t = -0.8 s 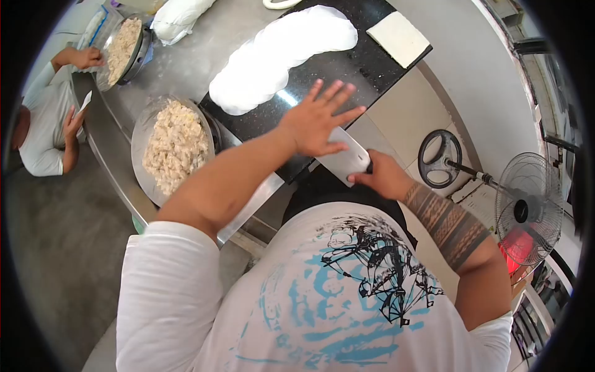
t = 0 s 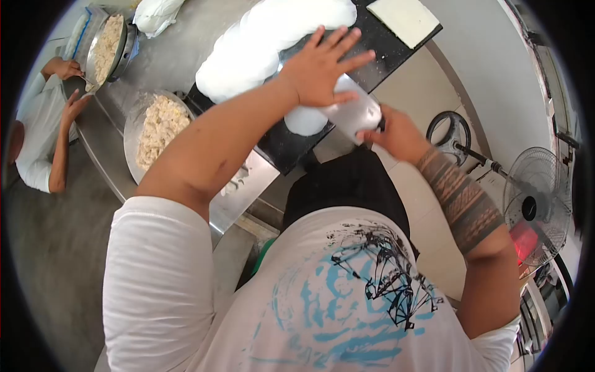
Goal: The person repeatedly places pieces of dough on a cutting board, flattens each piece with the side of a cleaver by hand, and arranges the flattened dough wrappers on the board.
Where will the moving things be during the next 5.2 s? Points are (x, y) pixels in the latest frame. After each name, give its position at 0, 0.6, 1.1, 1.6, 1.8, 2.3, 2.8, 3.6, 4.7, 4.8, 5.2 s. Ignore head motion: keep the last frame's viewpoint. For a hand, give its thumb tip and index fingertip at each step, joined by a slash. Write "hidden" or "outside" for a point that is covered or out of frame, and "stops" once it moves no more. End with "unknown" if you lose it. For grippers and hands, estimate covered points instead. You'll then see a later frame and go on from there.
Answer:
steel cleaver with black handle: (355, 112) (373, 127) (386, 146) (342, 129) (343, 143) (346, 132) (348, 104) (365, 145) (403, 101) (418, 88) (422, 29)
thin round dough wrapper: (306, 120) (305, 114) (306, 116) (305, 129) (305, 129) (305, 129) (305, 129) (304, 124) (213, 71) (217, 79) (217, 79)
left hand: (355, 92)/(375, 55) (297, 94)/(302, 87) (295, 94)/(290, 86) (344, 87)/(356, 52) (355, 127)/(380, 89) (351, 119)/(377, 81) (351, 89)/(370, 45) (317, 95)/(304, 91) (228, 63)/(221, 51) (226, 79)/(219, 68) (272, 93)/(271, 86)
right hand: (360, 132)/(372, 118) (389, 159)/(405, 152) (390, 181)/(400, 174) (346, 152)/(360, 137) (345, 161)/(363, 146) (351, 155)/(363, 137) (353, 132)/(369, 115) (396, 173)/(404, 157) (424, 135)/(425, 125) (430, 125)/(430, 122) (422, 54)/(422, 59)

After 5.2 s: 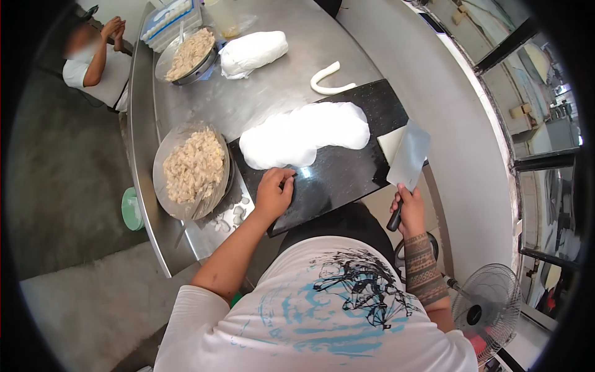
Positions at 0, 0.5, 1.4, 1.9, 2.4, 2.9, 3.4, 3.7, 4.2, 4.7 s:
steel cleaver with black handle: (407, 165) (419, 124) (433, 105) (403, 163) (371, 185) (406, 174) (382, 241) (371, 257) (350, 258) (352, 279)
long thin dough rope: (316, 86) (330, 72) (391, 92) (370, 146) (373, 144) stops
small dough piece: hidden hidden hidden hidden (345, 172) (287, 204) (284, 216) stops
left hand: (290, 177)/(291, 172) (330, 79)/(326, 74) (374, 114)/(363, 103) (347, 179)/(341, 170) (347, 177)/(343, 169) (289, 207)/(288, 200) (282, 217)/(285, 212) (304, 271)/(314, 262) (346, 319)/(376, 309) (363, 307)/(373, 302)
right hand: (400, 183)/(399, 186) (417, 146)/(416, 149) (436, 131)/(433, 129) (412, 195)/(414, 190) (396, 213)/(399, 209) (405, 189)/(400, 196) (365, 264)/(379, 259) (338, 302)/(381, 274) (326, 322)/(357, 280) (338, 326)/(345, 302)

